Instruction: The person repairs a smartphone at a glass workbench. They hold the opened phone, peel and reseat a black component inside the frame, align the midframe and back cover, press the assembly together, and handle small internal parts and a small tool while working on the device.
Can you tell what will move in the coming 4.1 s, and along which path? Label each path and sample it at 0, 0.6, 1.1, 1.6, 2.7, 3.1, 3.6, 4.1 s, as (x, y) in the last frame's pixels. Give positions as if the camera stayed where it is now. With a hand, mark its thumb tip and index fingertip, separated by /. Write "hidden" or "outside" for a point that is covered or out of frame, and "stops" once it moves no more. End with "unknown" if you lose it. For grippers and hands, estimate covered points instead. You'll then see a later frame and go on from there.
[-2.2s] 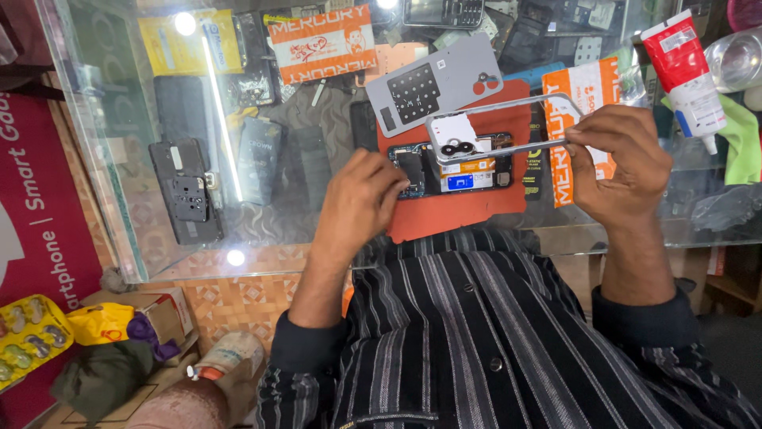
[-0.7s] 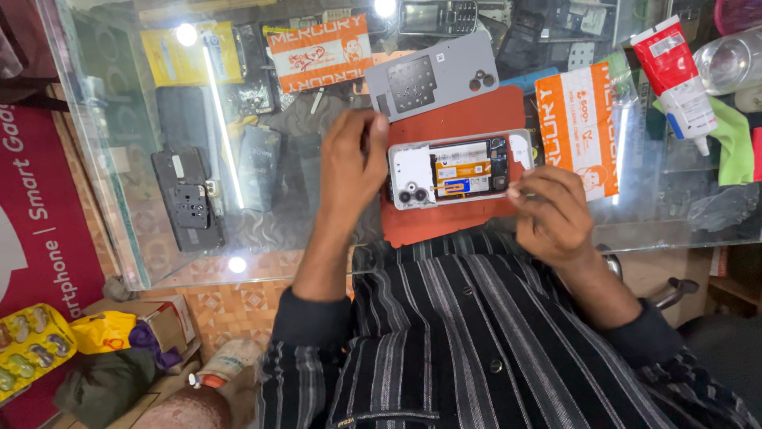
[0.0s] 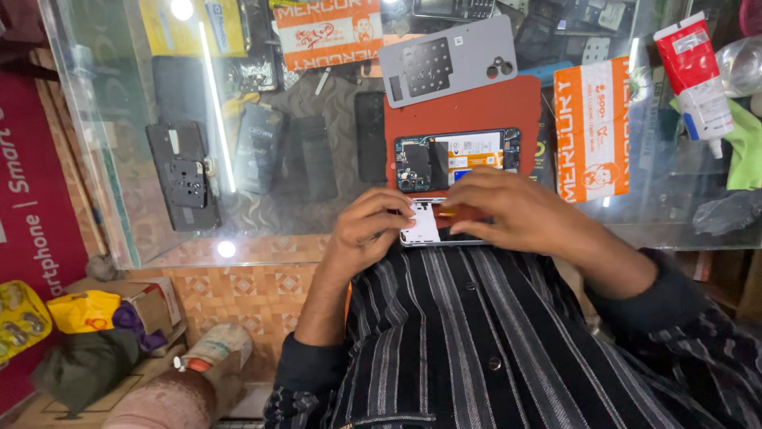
silver phone midframe: (458, 222) (441, 216) (443, 216) (443, 216) (446, 217) (447, 217) (448, 210) (459, 167)
left hand: (402, 226)/(408, 222) (386, 222)/(393, 218) (387, 226)/(392, 220) (387, 225)/(392, 221) (392, 225)/(399, 218) (392, 225)/(399, 218) (398, 216)/(403, 198) (414, 177)/(395, 148)
right hand: (457, 230)/(450, 204) (429, 211)/(426, 201) (437, 191)/(426, 183) (433, 193)/(423, 181) (454, 203)/(429, 182) (452, 207)/(436, 192) (484, 175)/(454, 159) (505, 207)/(517, 130)

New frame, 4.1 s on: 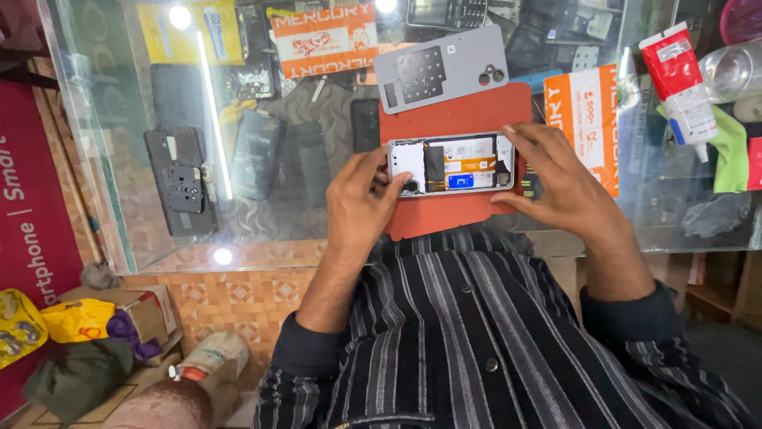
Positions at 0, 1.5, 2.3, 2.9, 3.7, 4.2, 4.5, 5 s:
silver phone midframe: (451, 164) (451, 159) (452, 172) (447, 171) (439, 179) (441, 159) (473, 189) (467, 176)
opened smartphone body with battery: (452, 166) (452, 163) (451, 171) (447, 173) (439, 181) (451, 173) (471, 191) (465, 179)
left hand: (407, 175)/(389, 146) (413, 199)/(406, 143) (406, 200)/(398, 151) (413, 179)/(421, 164) (433, 184)/(440, 167) (419, 177)/(424, 153) (456, 203)/(470, 174) (436, 200)/(446, 171)
right hand: (496, 204)/(507, 128) (500, 189)/(507, 120) (486, 207)/(479, 155) (487, 176)/(480, 156) (462, 185)/(458, 171) (488, 177)/(484, 145) (497, 189)/(499, 171) (504, 188)/(506, 155)

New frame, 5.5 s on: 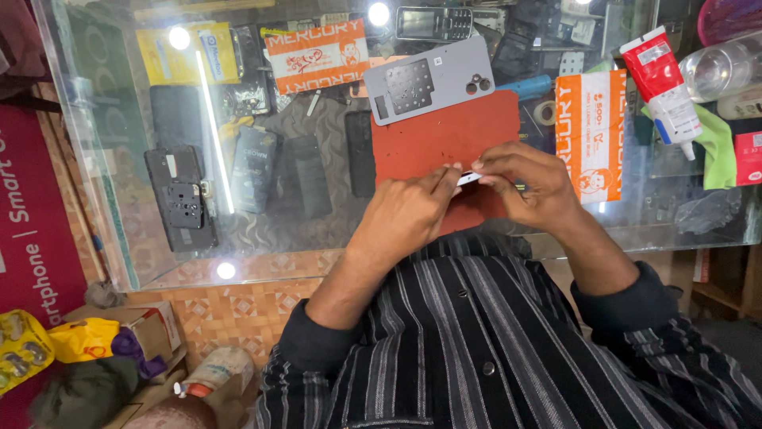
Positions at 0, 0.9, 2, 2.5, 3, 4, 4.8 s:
silver phone midframe: (466, 179) (473, 167) (472, 169) (457, 192) (460, 187) (462, 169) (455, 181)
left hand: (450, 195)/(451, 167) (462, 182)/(457, 163) (454, 182)/(461, 165) (473, 226)/(453, 176) (467, 198)/(473, 154) (480, 169)/(456, 131) (471, 175)/(457, 132)
right hand: (484, 177)/(481, 166) (492, 176)/(486, 154) (484, 171)/(481, 161) (493, 196)/(488, 183) (509, 170)/(507, 154) (488, 169)/(498, 156) (499, 168)/(499, 175)

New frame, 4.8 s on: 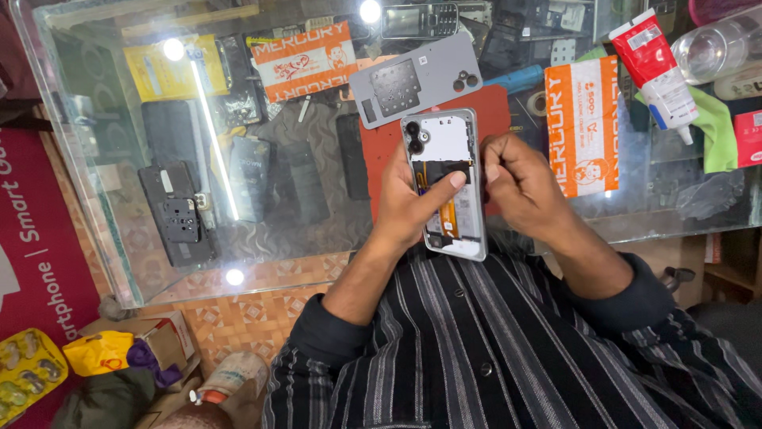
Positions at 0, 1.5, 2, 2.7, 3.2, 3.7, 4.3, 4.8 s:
silver phone midframe: (445, 182) (444, 171) (453, 167) (461, 168) (465, 179) (455, 204) (442, 164) (444, 172)
opened smartphone body with battery: (444, 188) (444, 175) (453, 172) (461, 171) (464, 183) (450, 204) (442, 172) (443, 179)
left hand: (460, 176)/(444, 132) (428, 184)/(430, 166) (440, 185)/(439, 158) (438, 184)/(445, 164) (449, 196)/(450, 175) (450, 212)/(472, 172) (454, 168)/(434, 134) (455, 170)/(435, 143)
right hand: (489, 167)/(490, 173) (465, 170)/(463, 162) (480, 168)/(476, 155) (486, 167)/(484, 153) (479, 189)/(476, 169) (495, 207)/(486, 203) (468, 165)/(480, 153) (471, 168)/(483, 167)

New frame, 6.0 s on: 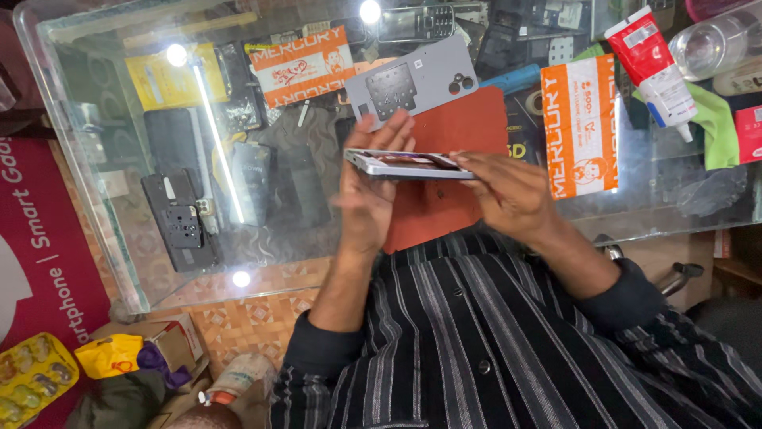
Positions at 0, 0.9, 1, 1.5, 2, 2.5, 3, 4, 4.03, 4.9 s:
silver phone midframe: (412, 163) (418, 145) (417, 146) (408, 146) (397, 158) (395, 172) (401, 181) (416, 205) (416, 205) (400, 187)
opened smartphone body with battery: (412, 170) (415, 151) (414, 151) (407, 158) (395, 171) (393, 183) (396, 193) (409, 215) (409, 214) (396, 200)
left hand: (344, 191)/(371, 116) (435, 159)/(380, 107) (432, 157)/(380, 107) (406, 155)/(357, 104) (390, 175)/(343, 120) (380, 204)/(329, 144) (377, 219)/(321, 155) (392, 251)/(326, 193) (391, 251)/(327, 192) (365, 215)/(323, 170)
right hand: (469, 177)/(460, 158) (479, 186)/(466, 156) (480, 193)/(465, 157) (475, 178)/(466, 158) (464, 189)/(467, 169) (474, 206)/(484, 188) (489, 212)/(508, 200) (515, 242)/(535, 234) (516, 240)/(536, 232) (505, 205)/(516, 204)

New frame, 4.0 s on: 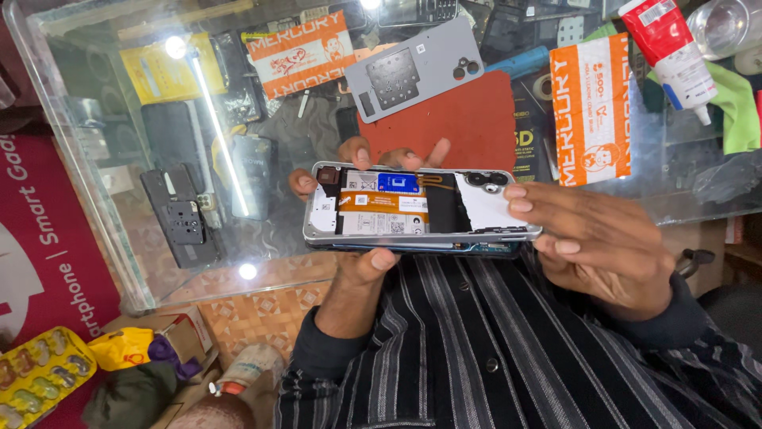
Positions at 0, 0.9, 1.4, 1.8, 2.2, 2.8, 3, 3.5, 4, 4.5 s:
silver phone midframe: (419, 205) (402, 185) (404, 182) (428, 207) (472, 229) (386, 156) (392, 158) (399, 158) stops
opened smartphone body with battery: (412, 216) (399, 200) (399, 199) (409, 214) (464, 233) (381, 173) (386, 175) (393, 177) (393, 190) (393, 192)
left hand: (394, 256)/(324, 194) (366, 217)/(321, 169) (369, 216)/(317, 163) (461, 280)/(366, 241) (476, 287)/(483, 340) (335, 166)/(316, 115) (340, 164)/(329, 116) (346, 168)/(334, 112) (355, 196)/(318, 136) (357, 202)/(315, 142)
right hand: (528, 239)/(550, 234) (516, 201)/(528, 201) (515, 195)/(522, 194) (555, 200)/(506, 134) (525, 151)/(478, 134) (488, 169)/(468, 147) (482, 176)/(474, 156) (482, 174)/(486, 157) (488, 188)/(511, 176) (490, 178)/(485, 161)

